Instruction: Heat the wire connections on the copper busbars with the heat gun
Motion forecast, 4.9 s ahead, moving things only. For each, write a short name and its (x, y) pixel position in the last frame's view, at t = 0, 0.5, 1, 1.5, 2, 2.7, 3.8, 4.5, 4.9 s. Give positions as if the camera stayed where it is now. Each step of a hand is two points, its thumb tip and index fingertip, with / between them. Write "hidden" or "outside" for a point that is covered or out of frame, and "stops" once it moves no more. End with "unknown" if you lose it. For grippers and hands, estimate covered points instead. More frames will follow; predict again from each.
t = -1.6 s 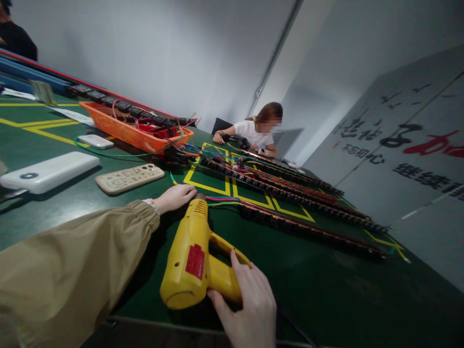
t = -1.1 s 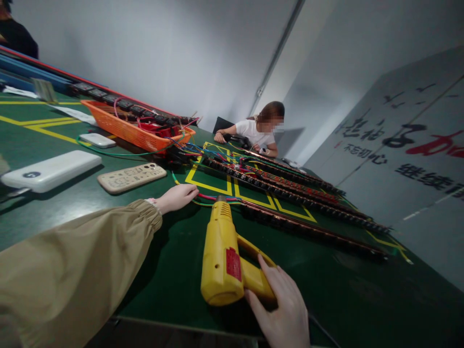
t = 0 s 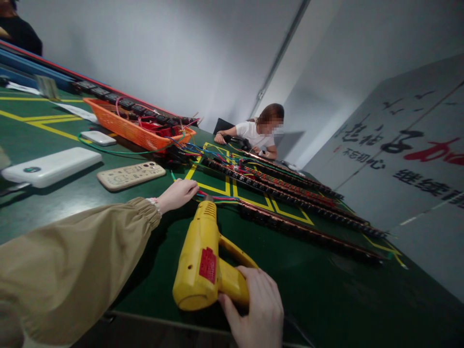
yellow heat gun: (206, 260) (195, 257) (197, 258) (212, 255) (229, 254) (188, 261) (223, 252) (223, 252) (219, 254)
right hand: (221, 291)/(237, 272) (211, 287)/(229, 269) (213, 286)/(230, 270) (225, 288)/(243, 272) (241, 288)/(257, 276) (200, 295)/(222, 274) (235, 285)/(252, 272) (235, 286)/(252, 272) (230, 289)/(249, 273)

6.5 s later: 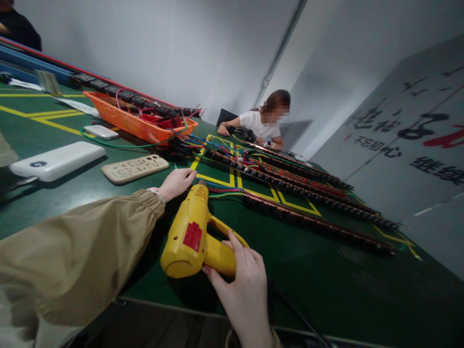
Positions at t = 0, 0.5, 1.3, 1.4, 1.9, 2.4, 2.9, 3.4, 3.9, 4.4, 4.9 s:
yellow heat gun: (193, 234) (191, 236) (214, 236) (219, 236) (230, 234) (225, 238) (203, 237) (190, 235) (187, 233) (196, 234) (219, 235)
bundle of colored wires: (217, 191) (216, 192) (210, 188) (210, 187) (213, 188) (211, 191) (222, 192) (217, 191) (217, 190) (216, 190) (207, 188)
right hand: (209, 264)/(230, 232) (214, 270)/(221, 248) (233, 270)/(242, 250) (237, 269)/(247, 249) (246, 269)/(257, 251) (239, 271)/(251, 254) (218, 269)/(232, 250) (209, 267)/(221, 249) (206, 265)/(216, 245) (223, 264)/(228, 240) (242, 266)/(250, 244)

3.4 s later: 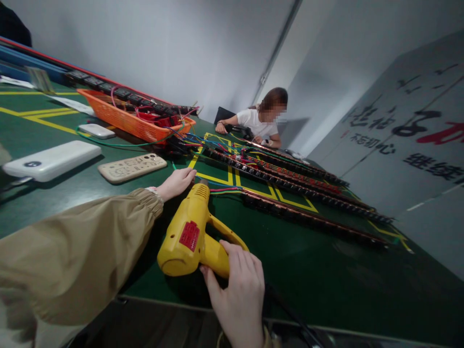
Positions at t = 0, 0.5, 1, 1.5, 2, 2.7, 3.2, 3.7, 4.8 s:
yellow heat gun: (190, 233) (186, 231) (196, 232) (219, 232) (231, 232) (231, 230) (219, 226) (197, 224) (214, 231)
bundle of colored wires: (216, 189) (216, 189) (215, 188) (206, 187) (210, 187) (209, 187) (208, 187) (219, 189) (224, 189)
right hand: (209, 264)/(221, 246) (206, 262)/(216, 243) (223, 261)/(227, 237) (241, 262)/(249, 241) (251, 264)/(259, 247) (223, 272)/(249, 237) (199, 256)/(230, 229) (172, 257)/(210, 227) (196, 267)/(227, 238)

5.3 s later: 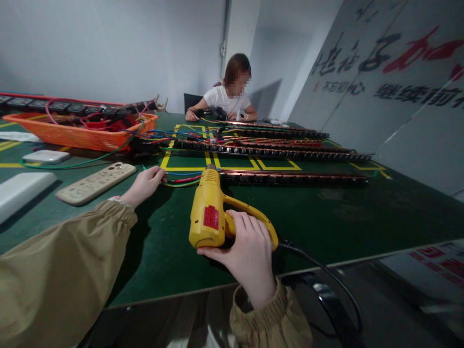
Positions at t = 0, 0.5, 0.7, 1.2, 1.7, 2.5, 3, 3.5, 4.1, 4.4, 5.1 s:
yellow heat gun: (211, 214) (212, 215) (211, 215) (191, 219) (173, 224) (162, 229) (189, 226) (216, 215) (216, 215) (209, 218) (191, 221)
bundle of colored wires: (187, 178) (188, 179) (189, 181) (186, 180) (198, 176) (192, 179) (194, 178) (186, 179) (188, 179) (186, 179) (180, 180)
right hand: (198, 251)/(227, 216) (197, 252)/(227, 218) (197, 250)/(228, 217) (171, 256)/(210, 220) (147, 268)/(193, 223) (174, 264)/(188, 224) (216, 244)/(227, 224) (238, 237)/(250, 222) (238, 238)/(249, 221) (234, 243)/(244, 225) (216, 244)/(225, 227)

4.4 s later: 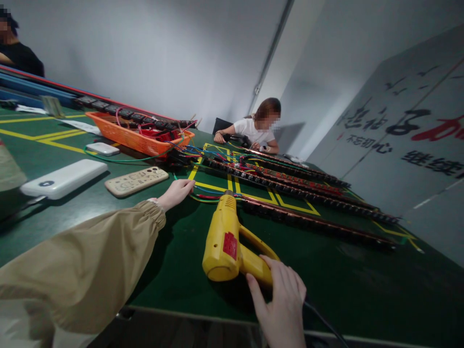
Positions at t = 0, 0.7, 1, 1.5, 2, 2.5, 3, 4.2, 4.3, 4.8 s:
yellow heat gun: (228, 242) (211, 240) (199, 236) (191, 233) (199, 239) (227, 241) (235, 240) (218, 239) (214, 238) (195, 237)
right hand: (250, 276)/(261, 259) (232, 271)/(243, 256) (221, 265)/(231, 250) (215, 263)/(226, 245) (223, 266)/(233, 247) (248, 271)/(257, 254) (255, 274)/(267, 257) (236, 271)/(248, 256) (233, 270)/(245, 255) (220, 265)/(227, 248)

